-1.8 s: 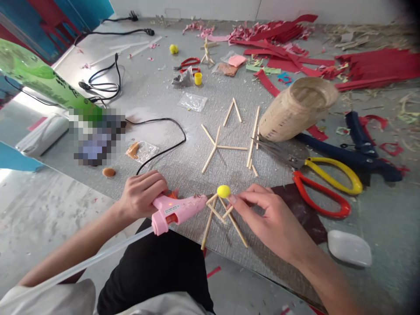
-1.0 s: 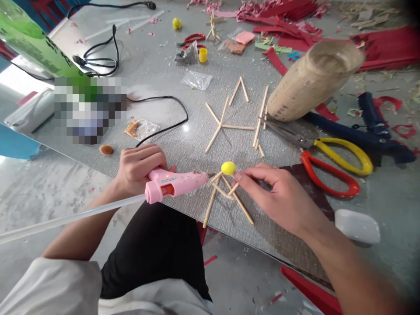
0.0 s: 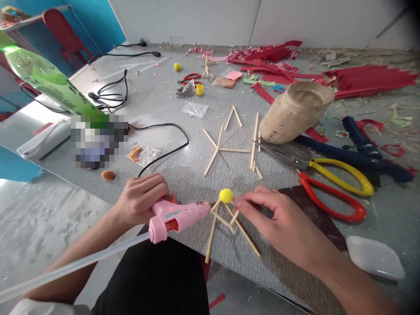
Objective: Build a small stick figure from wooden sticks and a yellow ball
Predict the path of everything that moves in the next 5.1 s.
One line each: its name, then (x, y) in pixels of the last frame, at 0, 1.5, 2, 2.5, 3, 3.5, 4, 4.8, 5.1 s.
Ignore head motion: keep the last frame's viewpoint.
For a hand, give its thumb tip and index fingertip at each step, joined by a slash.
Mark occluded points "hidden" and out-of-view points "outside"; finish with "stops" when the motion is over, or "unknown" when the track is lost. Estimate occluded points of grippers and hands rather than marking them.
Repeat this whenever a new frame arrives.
pink hot glue gun: (176, 217) (179, 221) (177, 221) (177, 220) (178, 219) (179, 216) (183, 203) (181, 216) (183, 215)
left hand: (174, 192)/(162, 204) (173, 190)/(166, 204) (172, 191)/(165, 204) (173, 191)/(165, 204) (174, 190)/(167, 204) (176, 189)/(164, 202) (179, 185)/(165, 197) (178, 189)/(163, 202) (179, 189)/(164, 202)

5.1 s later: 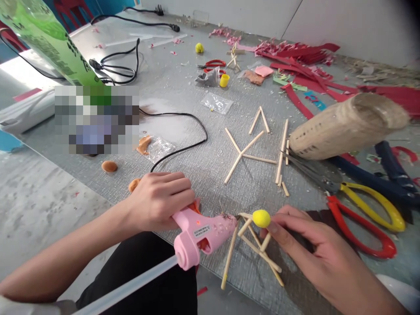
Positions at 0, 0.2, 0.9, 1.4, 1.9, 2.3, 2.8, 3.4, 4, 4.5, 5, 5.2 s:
pink hot glue gun: (202, 233) (202, 231) (197, 227) (194, 222) (192, 220) (195, 221) (198, 216) (207, 197) (211, 208) stops
stick figure torso with yellow ball head: (258, 233) (256, 232) (254, 230) (252, 231) (252, 231) (255, 232) (252, 232) (250, 232) (262, 236) (266, 239) (260, 234) (256, 231)
left hand: (197, 199)/(179, 212) (195, 197)/(179, 211) (197, 199)/(181, 209) (197, 196)/(185, 205) (197, 195)/(183, 205) (200, 197)/(186, 206) (200, 193)/(183, 202) (205, 182)/(187, 191) (199, 182)/(183, 192) (196, 182)/(184, 192) stops
right hand: (263, 225)/(263, 240) (263, 225)/(260, 237) (265, 222)/(261, 236) (266, 220)/(260, 237) (266, 219)/(260, 239) (268, 221)/(261, 239) (267, 222)/(259, 237) (263, 222)/(253, 227) (265, 226)/(268, 245) (266, 231)/(271, 244) (263, 227)/(265, 238) (261, 224)/(264, 238)

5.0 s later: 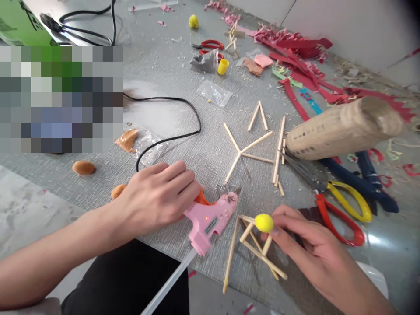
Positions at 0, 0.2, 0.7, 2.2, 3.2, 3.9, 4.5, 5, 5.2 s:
pink hot glue gun: (211, 219) (210, 216) (207, 210) stops
stick figure torso with yellow ball head: (260, 236) (256, 234) (250, 233) (250, 232) (252, 233) (252, 238) (250, 236) stops
right hand: (264, 230)/(263, 240) (262, 228)/(262, 240) (263, 227)/(258, 237) (263, 227)/(255, 237) (265, 227)/(260, 237) (267, 226)/(260, 241) (266, 227)/(263, 246) (265, 227)/(257, 235) (265, 227)/(258, 238)

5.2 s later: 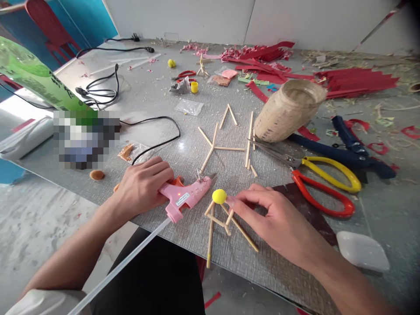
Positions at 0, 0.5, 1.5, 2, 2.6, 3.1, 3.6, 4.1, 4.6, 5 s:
pink hot glue gun: (186, 196) (186, 197) (188, 175) (182, 171) (176, 169) stops
V-shaped pair of wooden stick legs: (226, 230) (226, 230) (226, 230) (226, 230) (227, 230) (225, 229) (220, 231) (223, 236) (224, 233) (216, 229)
left hand: (173, 178)/(167, 186) (173, 179)/(167, 186) (173, 176)/(165, 171) (154, 168)/(163, 162) (209, 249)/(201, 252) (198, 229)/(193, 238) (194, 220)/(189, 229) (224, 222)/(213, 188) (212, 204)/(219, 179) (214, 196)/(225, 168)
right hand: (228, 199)/(230, 214) (228, 199)/(231, 215) (228, 199)/(229, 212) (228, 198)/(232, 218) (228, 199)/(237, 218) (226, 200)/(236, 219) (224, 202)/(244, 228) (222, 201)/(236, 224) (222, 201)/(230, 219) (222, 201)/(225, 215)

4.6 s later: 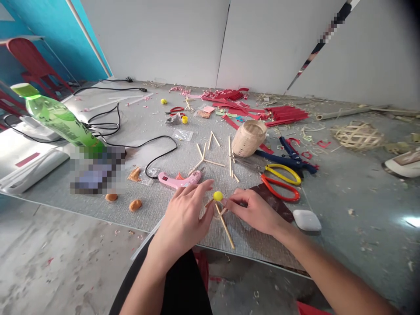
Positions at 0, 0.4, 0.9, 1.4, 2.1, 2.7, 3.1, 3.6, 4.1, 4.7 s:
stick figure torso with yellow ball head: (218, 205) (218, 205) (219, 204) (217, 201) (215, 204) (211, 202) (209, 201) (162, 190) (176, 196) (235, 207)
V-shaped pair of wooden stick legs: (224, 227) (217, 225) (222, 226) (218, 220) (219, 214) (222, 216) (222, 216) (220, 217) (233, 208) (283, 168)
left hand: (214, 202)/(216, 184) (213, 199)/(218, 177) (210, 196)/(220, 175) (212, 195)/(219, 172) (213, 196)/(216, 171) (211, 198)/(212, 170) (212, 196)/(208, 168) (177, 176)/(161, 160) (189, 184)/(171, 164) (228, 204)/(239, 194)
right hand: (220, 200)/(226, 215) (220, 200)/(222, 213) (221, 198)/(225, 214) (228, 189)/(229, 204) (226, 197)/(220, 200) (224, 203)/(220, 206) (222, 204)/(219, 208) (222, 204)/(224, 210) (235, 199)/(240, 205) (291, 153)/(285, 165)

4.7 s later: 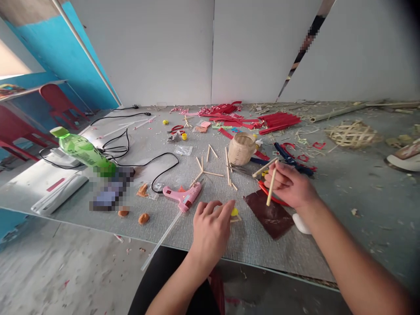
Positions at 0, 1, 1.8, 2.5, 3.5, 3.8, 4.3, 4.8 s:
V-shaped pair of wooden stick legs: (269, 175) (249, 187) (250, 187) (237, 293) (196, 294) (201, 293) (203, 285) (191, 280)
right hand: (274, 161)/(273, 172) (255, 176)/(252, 185) (260, 176)/(256, 184) (237, 270)/(232, 267) (197, 275)/(205, 262) (215, 273)/(217, 262) (222, 269)/(220, 266) (223, 272)/(218, 262)

